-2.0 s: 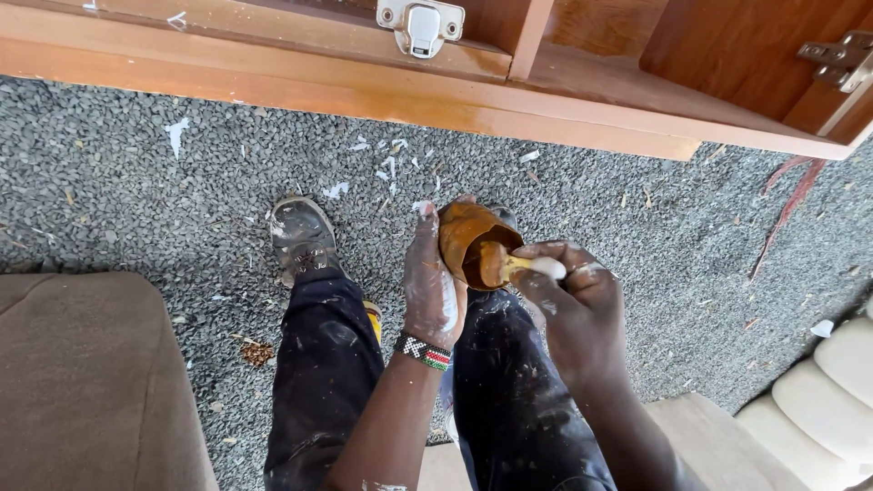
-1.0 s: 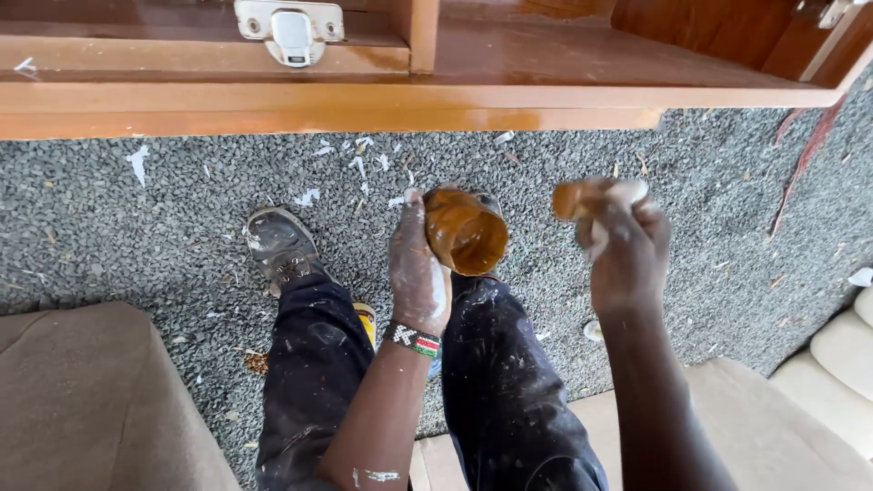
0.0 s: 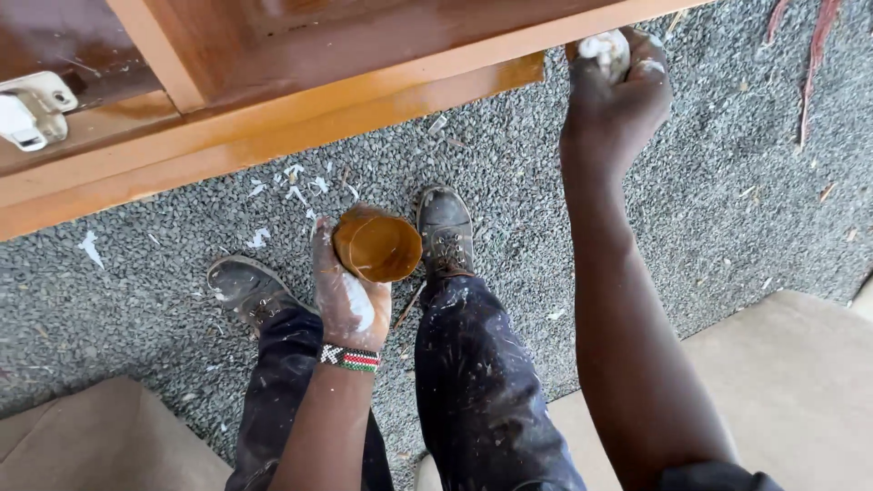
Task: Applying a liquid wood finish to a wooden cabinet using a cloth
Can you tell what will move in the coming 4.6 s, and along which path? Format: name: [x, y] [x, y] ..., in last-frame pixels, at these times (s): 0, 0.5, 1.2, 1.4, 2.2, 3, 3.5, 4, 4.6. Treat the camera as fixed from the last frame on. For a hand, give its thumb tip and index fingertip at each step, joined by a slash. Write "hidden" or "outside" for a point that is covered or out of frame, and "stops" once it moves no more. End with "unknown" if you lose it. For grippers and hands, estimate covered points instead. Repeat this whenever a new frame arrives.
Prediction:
brown-stained plastic cup: [377, 244] [381, 242] [324, 270] [288, 295] [189, 357] [163, 358] [141, 362] [125, 369] [101, 383]
stained yellow and white applicator cloth: [600, 52] [552, 73] [540, 75] [261, 163] [39, 234] [202, 178] outside outside outside
left hand: [320, 226]/[360, 207] [331, 223]/[364, 208] [269, 257]/[298, 245] [235, 289]/[258, 274] [148, 354]/[162, 337] [119, 361]/[138, 340] [104, 371]/[117, 349] [92, 379]/[100, 359] [63, 386]/[74, 362]
right hand: [577, 53]/[597, 38] [548, 70]/[560, 66] [525, 70]/[540, 84] [251, 172]/[277, 149] [39, 254]/[48, 214] [197, 185]/[200, 169] outside/[6, 233] [6, 272]/outside outside

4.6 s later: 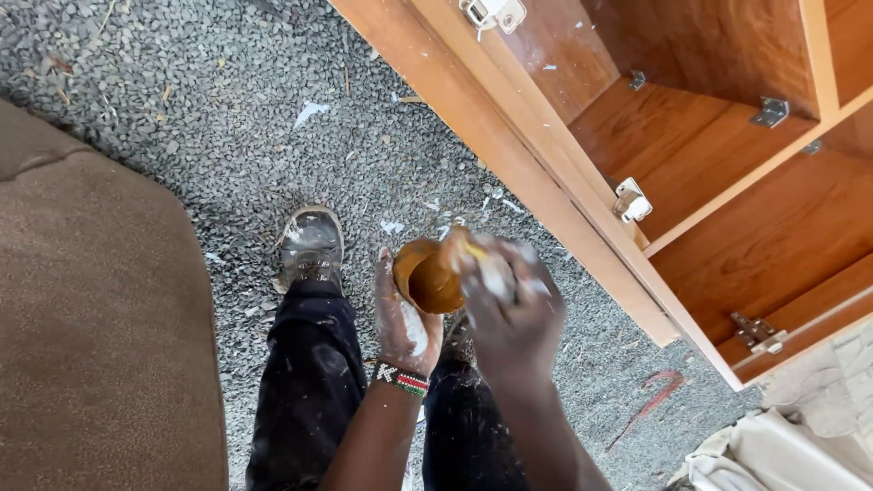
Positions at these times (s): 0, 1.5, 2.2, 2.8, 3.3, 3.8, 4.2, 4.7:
brown-stained plastic cup: [427, 276] [470, 273] [438, 266] [385, 247] [358, 234] [324, 205] [334, 199] [343, 211]
stained yellow and white applicator cloth: [476, 258] [491, 307] [517, 225] [424, 63] [483, 130] outside [526, 182] [403, 63]
left hand: [388, 245]/[420, 243] [421, 250]/[450, 238] [387, 237]/[420, 224] [331, 234]/[354, 213] [290, 224]/[333, 200] [240, 178]/[288, 152] [266, 190]/[312, 164] [279, 199]/[323, 177]
right hand: [462, 262]/[478, 248] [510, 322]/[495, 305] [509, 219]/[517, 204] [419, 91]/[430, 62] [476, 133]/[499, 123] [355, 7]/outside [526, 189]/[512, 200] [397, 76]/[417, 76]

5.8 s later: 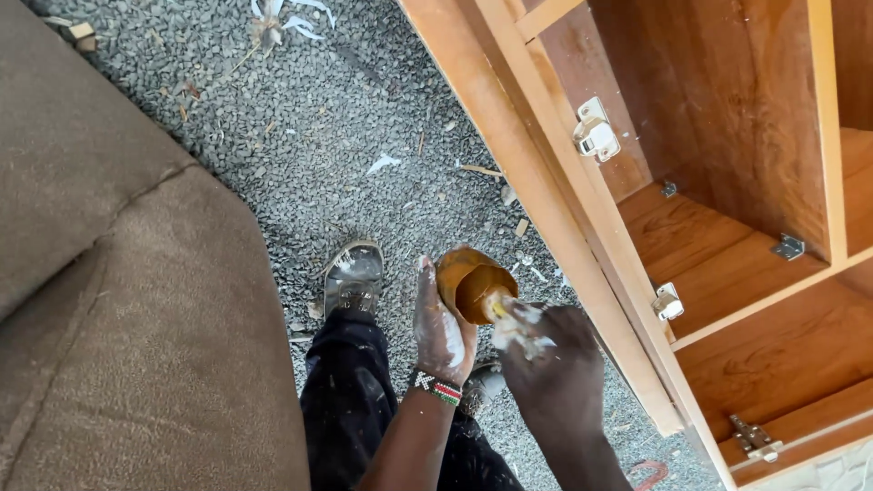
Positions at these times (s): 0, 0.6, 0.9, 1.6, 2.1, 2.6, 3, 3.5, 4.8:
brown-stained plastic cup: [472, 284] [481, 281] [492, 273] [467, 257] [419, 213] [298, 68] outside outside outside
stained yellow and white applicator cloth: [503, 312] [499, 296] [516, 305] [555, 216] [514, 155] [517, 179] [398, 2] outside [419, 2]
left hand: [423, 265]/[465, 245] [438, 262]/[471, 242] [447, 259]/[471, 237] [411, 250]/[436, 230] [339, 209]/[365, 183] [157, 38]/[222, 38] outside outside outside
right hand: [513, 341]/[525, 322] [504, 308]/[511, 289] [517, 313]/[518, 294] [550, 226]/[563, 210] [498, 169]/[521, 150] [506, 199]/[520, 189] [395, 28]/[406, 18] outside [470, 55]/outside

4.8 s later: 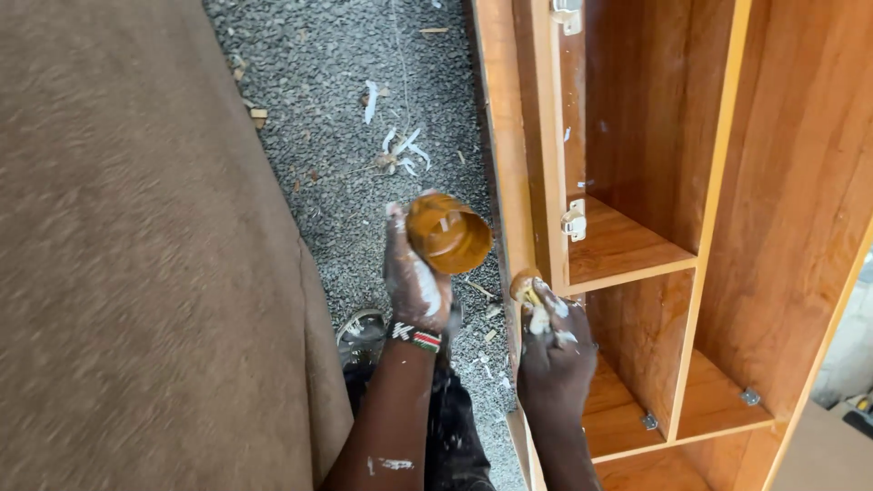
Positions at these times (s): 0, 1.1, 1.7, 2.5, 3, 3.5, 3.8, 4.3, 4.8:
brown-stained plastic cup: [449, 233] [479, 231] [473, 228] [447, 231] [435, 229] [434, 222] [437, 210] [438, 83] outside
stained yellow and white applicator cloth: [531, 296] [506, 256] [508, 268] [498, 54] [513, 153] [510, 203] [517, 239] outside [492, 55]
left hand: [386, 213]/[428, 194] [441, 191]/[461, 186] [424, 199]/[453, 182] [384, 210]/[428, 190] [374, 206]/[404, 186] [370, 202]/[398, 180] [368, 196]/[400, 172] [357, 71]/[386, 39] outside
right hand: [548, 338]/[535, 291] [508, 265]/[509, 246] [513, 269]/[503, 256] [509, 69]/[505, 71] [507, 181]/[521, 156] [513, 231]/[518, 238] [516, 266]/[519, 249] [488, 1]/[487, 7] [495, 82]/[494, 88]

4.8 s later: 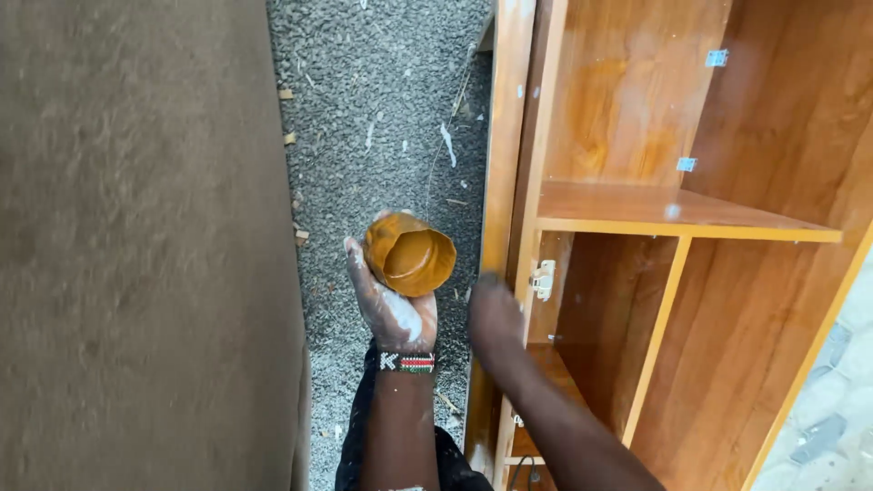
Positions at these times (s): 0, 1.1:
brown-stained plastic cup: [409, 254] [450, 255]
stained yellow and white applicator cloth: [487, 280] [544, 285]
left hand: [350, 236]/[379, 219] [389, 241]/[430, 216]
right hand: [484, 300]/[484, 303] [556, 312]/[560, 282]

